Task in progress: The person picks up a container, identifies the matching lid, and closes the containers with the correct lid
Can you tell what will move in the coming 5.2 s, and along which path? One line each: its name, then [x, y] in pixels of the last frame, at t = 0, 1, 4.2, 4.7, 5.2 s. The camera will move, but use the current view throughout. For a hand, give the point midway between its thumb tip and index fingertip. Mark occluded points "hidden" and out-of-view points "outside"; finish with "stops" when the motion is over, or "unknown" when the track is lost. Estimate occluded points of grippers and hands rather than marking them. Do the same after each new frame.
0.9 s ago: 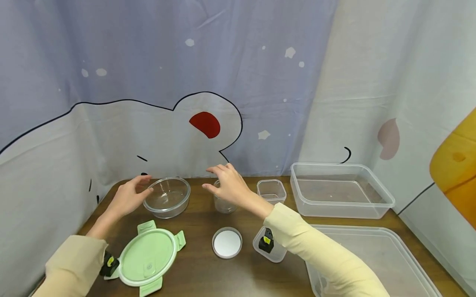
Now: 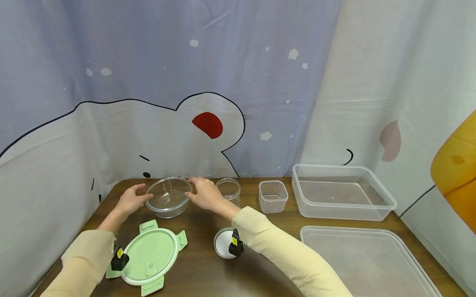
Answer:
round green lid with locking tabs: [149, 257] [149, 257] [151, 260] [152, 239] [159, 214]
left hand: [150, 190] [147, 200] unknown
right hand: [187, 187] [181, 220] [185, 237] [188, 219] [194, 198]

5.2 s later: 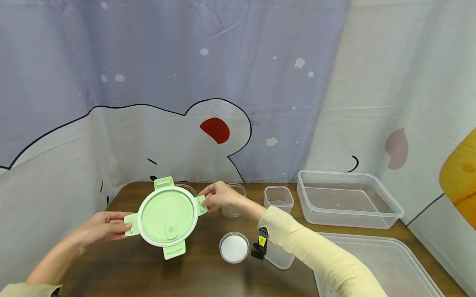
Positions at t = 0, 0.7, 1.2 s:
round green lid with locking tabs: [167, 216] [175, 180] [177, 170]
right hand: [201, 201] [204, 169] [206, 163]

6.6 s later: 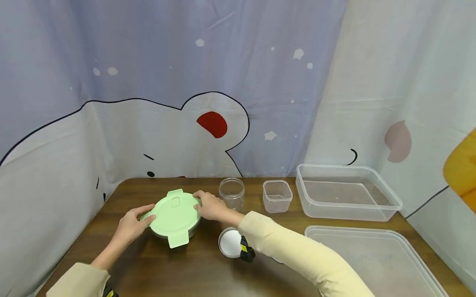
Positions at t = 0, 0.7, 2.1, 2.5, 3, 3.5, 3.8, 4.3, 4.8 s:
left hand: [156, 210] [167, 208] [183, 213] [182, 213] unknown
right hand: [194, 200] [195, 200] [175, 194] stops

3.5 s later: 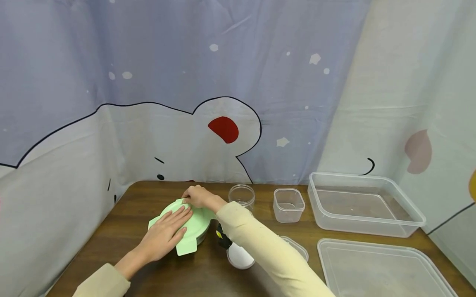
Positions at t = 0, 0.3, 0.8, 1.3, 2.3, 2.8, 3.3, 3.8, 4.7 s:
right hand: [183, 200] [183, 200] [183, 199] [184, 198] [200, 199] [205, 202] stops

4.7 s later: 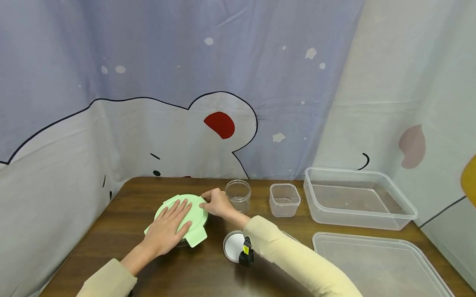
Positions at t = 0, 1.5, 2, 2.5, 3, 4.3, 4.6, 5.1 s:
right hand: [201, 200] [202, 200] [202, 200] [202, 199] [203, 199] [195, 203] [188, 204] [186, 206]

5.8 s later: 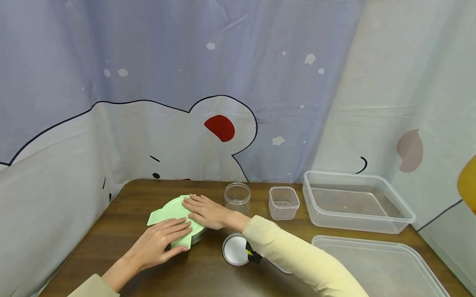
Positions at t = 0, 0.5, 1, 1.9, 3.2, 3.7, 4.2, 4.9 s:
left hand: [192, 238] [192, 238] [194, 237] [193, 237] [192, 236] [191, 235] [186, 228] [165, 210]

